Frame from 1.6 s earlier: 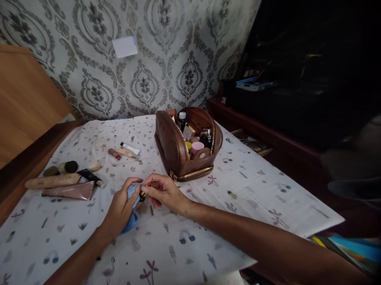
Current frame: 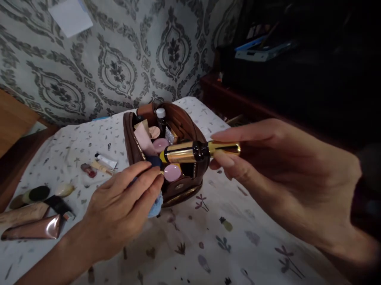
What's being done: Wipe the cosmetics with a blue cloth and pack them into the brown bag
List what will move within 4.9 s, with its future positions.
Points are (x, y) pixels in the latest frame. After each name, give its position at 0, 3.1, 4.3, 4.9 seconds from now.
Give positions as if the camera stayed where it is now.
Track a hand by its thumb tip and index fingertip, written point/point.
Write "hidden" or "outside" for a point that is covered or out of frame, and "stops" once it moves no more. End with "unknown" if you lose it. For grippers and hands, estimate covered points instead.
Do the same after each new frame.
blue cloth: (155, 206) (109, 188) (173, 194) (171, 200)
gold and black cosmetic tube: (201, 151) (161, 160) (162, 165) (163, 169)
left hand: (146, 194)/(161, 177) (151, 199)/(161, 197) (152, 193)/(160, 192) (151, 197)/(160, 195)
right hand: (214, 152)/(213, 140) (139, 156)/(162, 160) (154, 163)/(171, 160) (134, 145)/(163, 155)

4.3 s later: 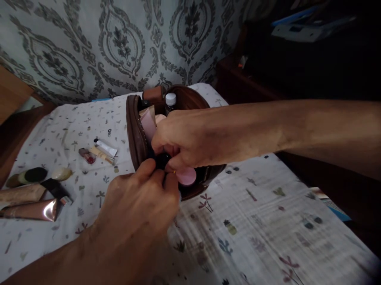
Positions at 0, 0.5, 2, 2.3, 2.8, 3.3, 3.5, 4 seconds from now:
blue cloth: (179, 196) (176, 203) (105, 220) (79, 204) (87, 177) (84, 222) (89, 235) (86, 220)
gold and black cosmetic tube: (170, 164) (172, 169) (159, 186) hidden hidden hidden hidden hidden
red lip gloss with metallic cap: (87, 155) (87, 155) (87, 155) (87, 155) (97, 166) (108, 178) (115, 186) (118, 189)
left hand: (155, 193)/(164, 191) (154, 198)/(164, 196) (104, 206)/(116, 199) (78, 179)/(85, 166) (95, 160)/(88, 146) (95, 192)/(89, 171) (108, 215)/(104, 187) (88, 203)/(94, 190)
right hand: (160, 160)/(182, 159) (138, 138)/(173, 152) (160, 185)/(160, 178) (110, 240)/(99, 235) (72, 232)/(86, 226) (85, 209)/(95, 201) (82, 223)/(98, 212) (82, 234)/(99, 215)

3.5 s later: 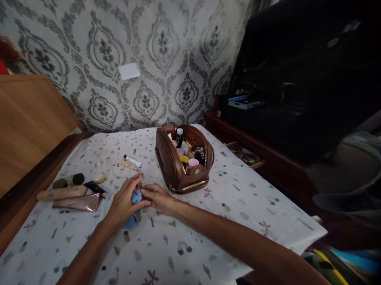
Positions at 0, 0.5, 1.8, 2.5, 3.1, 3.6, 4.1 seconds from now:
blue cloth: (133, 211) (127, 205) (133, 203) (131, 195) (142, 206) (129, 195) (143, 205)
red lip gloss with metallic cap: (141, 188) (145, 189) (151, 182) (148, 189) (149, 184) (148, 191) (149, 186)
left hand: (146, 198)/(143, 179) (132, 189)/(133, 184) (134, 197)/(136, 183) (132, 190)/(134, 183) (145, 203)/(150, 195) (130, 189)/(131, 183) (147, 205)/(151, 198)

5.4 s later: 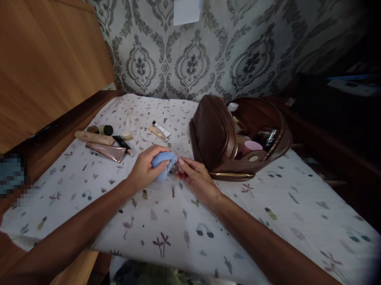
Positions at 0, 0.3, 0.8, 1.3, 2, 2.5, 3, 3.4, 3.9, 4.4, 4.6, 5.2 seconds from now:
blue cloth: (164, 164) (173, 173) (165, 165) (166, 168) (163, 179) (156, 167) (148, 174) (160, 178) (159, 177) (159, 176) (159, 177) (156, 168)
red lip gloss with metallic cap: (177, 168) (179, 159) (179, 168) (180, 161) (176, 167) (169, 161) (170, 168) (248, 100) (247, 109) (246, 113) (245, 114) (244, 119)
left hand: (167, 159)/(170, 153) (176, 174)/(183, 169) (168, 161)/(173, 155) (169, 163)/(172, 156) (173, 169)/(175, 157) (164, 154)/(167, 156) (162, 157)/(163, 162) (170, 161)/(172, 165) (168, 163)/(171, 165) (168, 162)/(172, 164) (168, 162)/(172, 165) (164, 153)/(165, 155)
right hand: (177, 159)/(174, 166) (182, 156)/(178, 160) (178, 158)/(176, 167) (179, 159)/(177, 161) (180, 159)/(177, 177) (174, 165)/(172, 169) (176, 174)/(172, 170) (247, 97)/(245, 102) (251, 112)/(250, 111) (247, 113)/(240, 114) (246, 113)/(239, 115) (175, 174)/(182, 177)

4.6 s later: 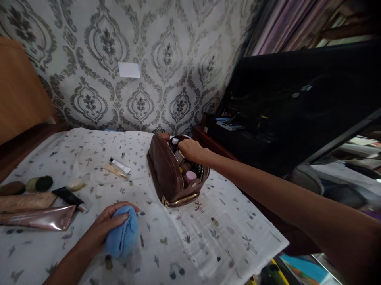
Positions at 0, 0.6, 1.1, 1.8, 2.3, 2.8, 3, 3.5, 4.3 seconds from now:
blue cloth: (122, 232) (118, 222) (125, 218) (120, 180) (88, 187) (103, 192) (136, 212) (135, 219) (126, 216)
cream egg-shaped cosmetic container: (76, 184) (76, 184) (76, 184) (76, 184) (87, 179) (100, 173) (139, 194) (141, 197) (139, 201)
left hand: (130, 212)/(135, 210) (124, 202)/(126, 200) (130, 207)/(133, 200) (117, 180)/(120, 174) (80, 184)/(81, 178) (101, 187)/(104, 179) (133, 202)/(137, 195) (133, 206)/(133, 203) (129, 206)/(127, 203)
right hand: (183, 149)/(179, 149) (139, 224)/(145, 222) (136, 215)/(137, 217) (132, 216)/(133, 221) (131, 220)/(131, 225) (137, 204)/(133, 201) (146, 194)/(137, 200) (145, 199)/(137, 200) (136, 213)/(137, 199)

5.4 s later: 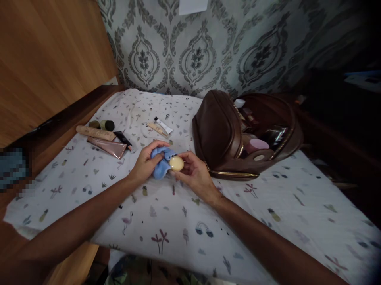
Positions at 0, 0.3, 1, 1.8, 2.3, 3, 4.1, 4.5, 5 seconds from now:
blue cloth: (162, 162) (162, 169) (164, 169) (165, 169) (166, 182) (164, 188) (165, 177) (165, 177) (172, 177)
cream egg-shaped cosmetic container: (176, 163) (178, 163) (179, 165) (176, 161) (182, 159) (200, 157) (255, 118) (254, 118) hidden
left hand: (165, 154)/(170, 149) (174, 160)/(178, 156) (177, 166)/(176, 160) (174, 162)/(174, 151) (180, 164)/(179, 160) (178, 175)/(170, 177) (172, 166)/(162, 174) (173, 166)/(163, 175) (183, 164)/(169, 174)
right hand: (169, 172)/(176, 161) (171, 170)/(174, 159) (174, 169)/(175, 160) (171, 169)/(171, 154) (178, 168)/(178, 153) (190, 171)/(189, 152) (249, 126)/(239, 119) (250, 129)/(242, 124) (237, 130)/(229, 128)

